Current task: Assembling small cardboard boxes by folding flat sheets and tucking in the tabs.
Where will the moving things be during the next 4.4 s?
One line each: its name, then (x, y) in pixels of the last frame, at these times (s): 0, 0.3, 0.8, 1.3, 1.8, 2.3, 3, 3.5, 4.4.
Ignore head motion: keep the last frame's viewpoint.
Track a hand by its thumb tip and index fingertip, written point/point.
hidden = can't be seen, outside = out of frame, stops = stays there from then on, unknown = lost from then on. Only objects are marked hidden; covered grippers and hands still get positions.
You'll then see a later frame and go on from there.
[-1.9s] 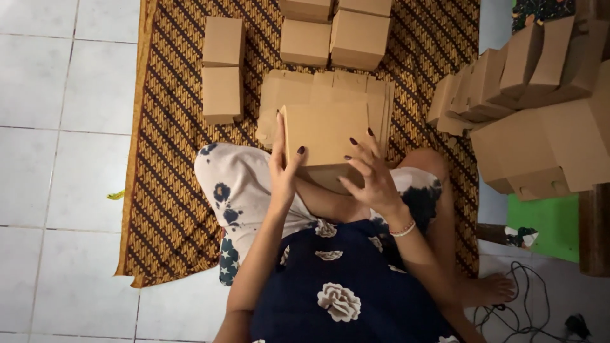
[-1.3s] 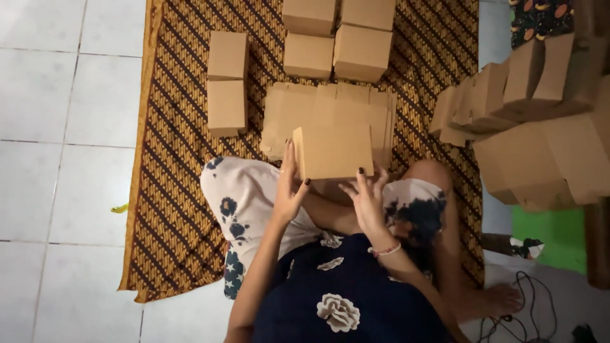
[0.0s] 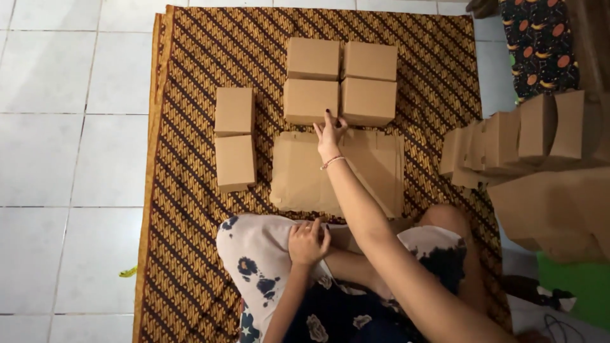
assembled brown cardboard box: (312, 99) (314, 97) (324, 95) stops
die-cut cardboard box sheet: (335, 173) (335, 173) (335, 173) (335, 173) (362, 188) (371, 191) (465, 246) (390, 245) (464, 328)
left hand: (326, 230)/(321, 222) (325, 229)/(320, 223) (326, 227)/(322, 222) (327, 229)/(323, 221) (328, 229)/(326, 224) (331, 228)/(328, 222) (368, 225)/(352, 193) (333, 230)/(319, 200) (337, 276)/(350, 245)
right hand: (327, 108)/(340, 117) (331, 106)/(343, 116) (338, 135)/(358, 136) (379, 192)/(389, 188) (378, 192)/(403, 184) (385, 188)/(392, 181) (397, 218)/(398, 202) (357, 284)/(347, 256) (467, 231)/(461, 231)

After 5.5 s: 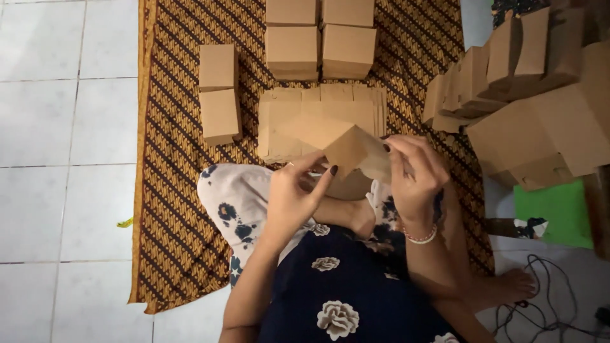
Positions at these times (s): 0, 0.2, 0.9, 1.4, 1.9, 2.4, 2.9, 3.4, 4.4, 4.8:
die-cut cardboard box sheet: (335, 145) (325, 132) (312, 136) (305, 135) (307, 136) (309, 134) (307, 133) (309, 131) (326, 141) (347, 123)
left hand: (335, 172)/(328, 155) (332, 168)/(328, 154) (336, 167)/(338, 154) (338, 162)/(336, 148) (341, 161)/(340, 148) (344, 160)/(341, 149) (344, 160)/(340, 147) (346, 161)/(339, 139) (323, 158)/(341, 147) (289, 147)/(309, 142)
right hand: (390, 137)/(385, 139) (390, 136)/(389, 139) (360, 145)/(365, 149) (354, 140)/(361, 142) (357, 139)/(364, 138) (356, 140)/(362, 139) (352, 143)/(357, 140) (360, 141)/(364, 143) (384, 134)/(382, 136) (412, 130)/(409, 130)

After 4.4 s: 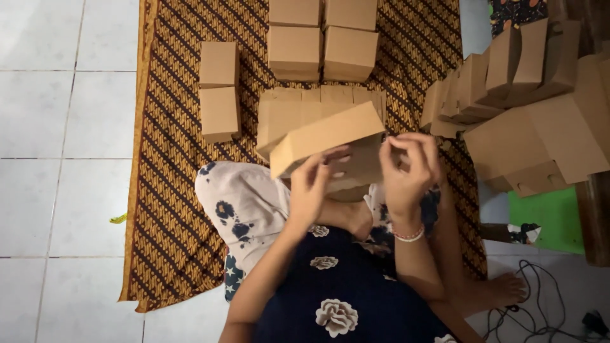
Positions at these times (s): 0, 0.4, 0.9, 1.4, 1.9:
die-cut cardboard box sheet: (332, 141) (352, 125) (366, 125) (315, 115) (340, 122)
left hand: (329, 157)/(347, 147) (294, 147)/(314, 142) (327, 157)/(321, 132) (349, 167)/(350, 157) (352, 165)/(337, 141)
right hand: (389, 137)/(387, 139) (417, 134)/(414, 133) (435, 129)/(441, 128) (353, 171)/(361, 154) (350, 150)/(348, 145)

